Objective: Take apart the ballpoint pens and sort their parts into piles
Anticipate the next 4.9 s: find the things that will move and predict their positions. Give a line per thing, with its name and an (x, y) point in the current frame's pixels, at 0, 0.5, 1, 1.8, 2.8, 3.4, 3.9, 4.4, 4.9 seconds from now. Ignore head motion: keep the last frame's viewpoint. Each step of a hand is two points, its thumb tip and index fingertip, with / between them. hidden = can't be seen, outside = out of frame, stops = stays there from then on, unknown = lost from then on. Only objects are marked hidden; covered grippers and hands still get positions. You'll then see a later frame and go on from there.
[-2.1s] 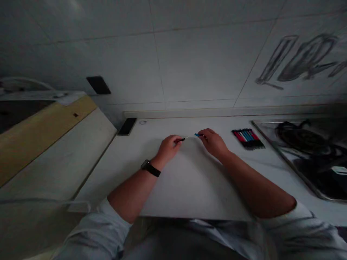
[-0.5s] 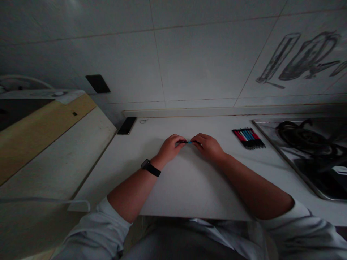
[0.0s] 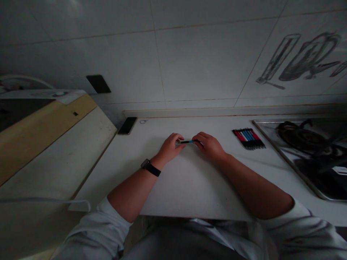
blue ballpoint pen: (190, 142) (190, 141) (190, 142) (190, 143) (191, 143) (191, 144) (192, 137) (208, 135) (210, 132)
right hand: (195, 142)/(192, 142) (195, 142)/(192, 142) (195, 142)/(192, 143) (194, 143)/(190, 143) (193, 145)/(189, 144) (193, 144)/(190, 144) (199, 134)/(200, 133) (209, 127)/(211, 123) (213, 124)/(214, 120)

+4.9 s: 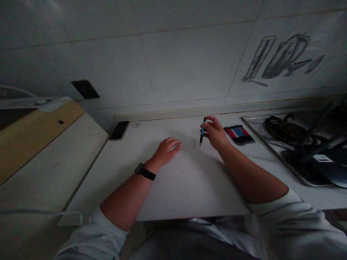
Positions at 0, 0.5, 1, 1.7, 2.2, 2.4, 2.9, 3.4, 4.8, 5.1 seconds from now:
blue ballpoint pen: (202, 131) (204, 130) (208, 130) (227, 131) (226, 135) (226, 136) (226, 137) (228, 137) hidden (228, 136)
right hand: (204, 124)/(205, 119) (205, 123)/(207, 119) (208, 121)/(210, 117) (223, 129)/(225, 126) (221, 133)/(225, 129) (221, 133)/(225, 130) (224, 135)/(228, 135) (226, 135)/(230, 135) (215, 125)/(213, 124) (197, 141)/(194, 139)

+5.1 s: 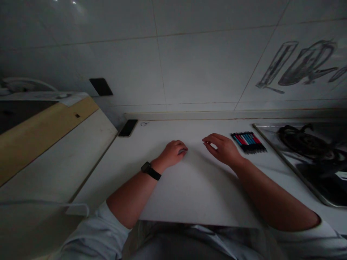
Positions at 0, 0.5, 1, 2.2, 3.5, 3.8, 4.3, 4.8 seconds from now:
bunch of ballpoint pens: (249, 142) (249, 142) (249, 142) (249, 142) (249, 142) (250, 142) (243, 140) (207, 142)
left hand: (185, 152)/(188, 151) (187, 153)/(188, 151) (187, 155)/(188, 151) (187, 155)/(188, 151) (185, 154)/(187, 152) (185, 154)/(187, 151) (185, 154)/(187, 151) (191, 150)/(190, 140)
right hand: (206, 144)/(202, 142) (197, 157)/(194, 148) (197, 157)/(194, 148) (197, 156)/(194, 147) (240, 138)/(255, 138) (235, 143)/(251, 138) (235, 144)/(239, 141) (199, 146)/(198, 142)

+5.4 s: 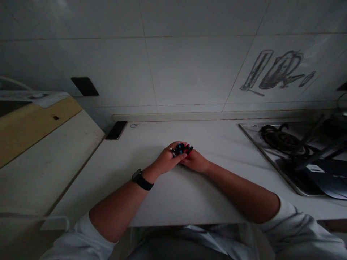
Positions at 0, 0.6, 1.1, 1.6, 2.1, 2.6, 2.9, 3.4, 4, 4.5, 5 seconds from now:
bunch of ballpoint pens: (182, 150) (179, 148) (176, 155) (177, 158) (181, 159) (179, 159) (181, 160) (183, 160) (182, 161) (182, 162) (181, 165)
left hand: (186, 154)/(187, 144) (182, 147)/(179, 141) (176, 148)/(172, 144) (171, 152)/(170, 144) (174, 151)/(174, 148) (171, 151)/(172, 145) (172, 153)/(175, 149) (184, 160)/(187, 149) (189, 152)/(189, 142) (184, 151)/(184, 148) (181, 153)/(183, 149)
right hand: (178, 159)/(176, 158) (176, 159)/(175, 156) (179, 159)/(181, 159) (185, 155)/(191, 158) (193, 150)/(197, 154) (193, 150)/(197, 154) (196, 146)/(199, 144) (194, 147)/(194, 145) (191, 145)/(190, 143) (186, 148)/(186, 146) (184, 151)/(183, 147)

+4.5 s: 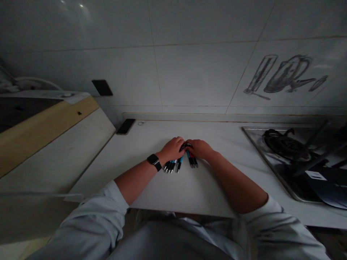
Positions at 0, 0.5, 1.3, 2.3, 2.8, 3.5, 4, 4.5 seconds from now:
bunch of ballpoint pens: (181, 159) (181, 161) (180, 166) (182, 170) (177, 169) stops
red pen barrel: hidden hidden hidden hidden (191, 168) (185, 145) (178, 141) (179, 143)
black pen grip with refill: hidden hidden hidden hidden (195, 182) (193, 147) (188, 142) (188, 142)
left hand: (184, 150)/(185, 146) (182, 151)/(184, 147) (184, 152)/(186, 150) (186, 156)/(190, 153) (185, 152)/(188, 152) (178, 146)/(180, 143) (174, 142)/(175, 140) (174, 141)/(172, 146)
right hand: (187, 147)/(188, 145) (185, 149)/(185, 145) (190, 155)/(188, 153) (193, 163)/(192, 156) (192, 169)/(189, 158) (189, 147)/(185, 144) (190, 143)/(189, 146) (191, 141)/(191, 148)

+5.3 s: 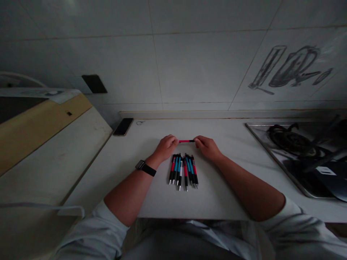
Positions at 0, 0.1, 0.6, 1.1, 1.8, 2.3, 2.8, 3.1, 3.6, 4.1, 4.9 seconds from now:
red pen barrel: (183, 142) (183, 142) (183, 140) (183, 139) (182, 141) (181, 140) (178, 143) (172, 140) (145, 152) (138, 153) (139, 153)
black pen grip with refill: (192, 141) (193, 141) (193, 140) (192, 140) (195, 142) (198, 142) (201, 143) (204, 142) (206, 140) (207, 138) (187, 143)
left hand: (178, 140)/(175, 146) (178, 141)/(175, 146) (178, 140)/(177, 144) (177, 140)/(177, 141) (178, 141)/(179, 142) (176, 140)/(177, 139) (174, 143)/(176, 141) (171, 140)/(171, 138) (148, 148)/(148, 148) (145, 149)/(140, 152) (183, 148)/(184, 144)
right hand: (195, 141)/(193, 143) (194, 142)/(193, 142) (194, 141)/(194, 142) (194, 141)/(193, 142) (192, 145)/(190, 141) (196, 143)/(194, 143) (200, 145)/(197, 145) (203, 144)/(200, 144) (204, 141)/(202, 141) (203, 138)/(201, 138) (191, 142)/(192, 142)

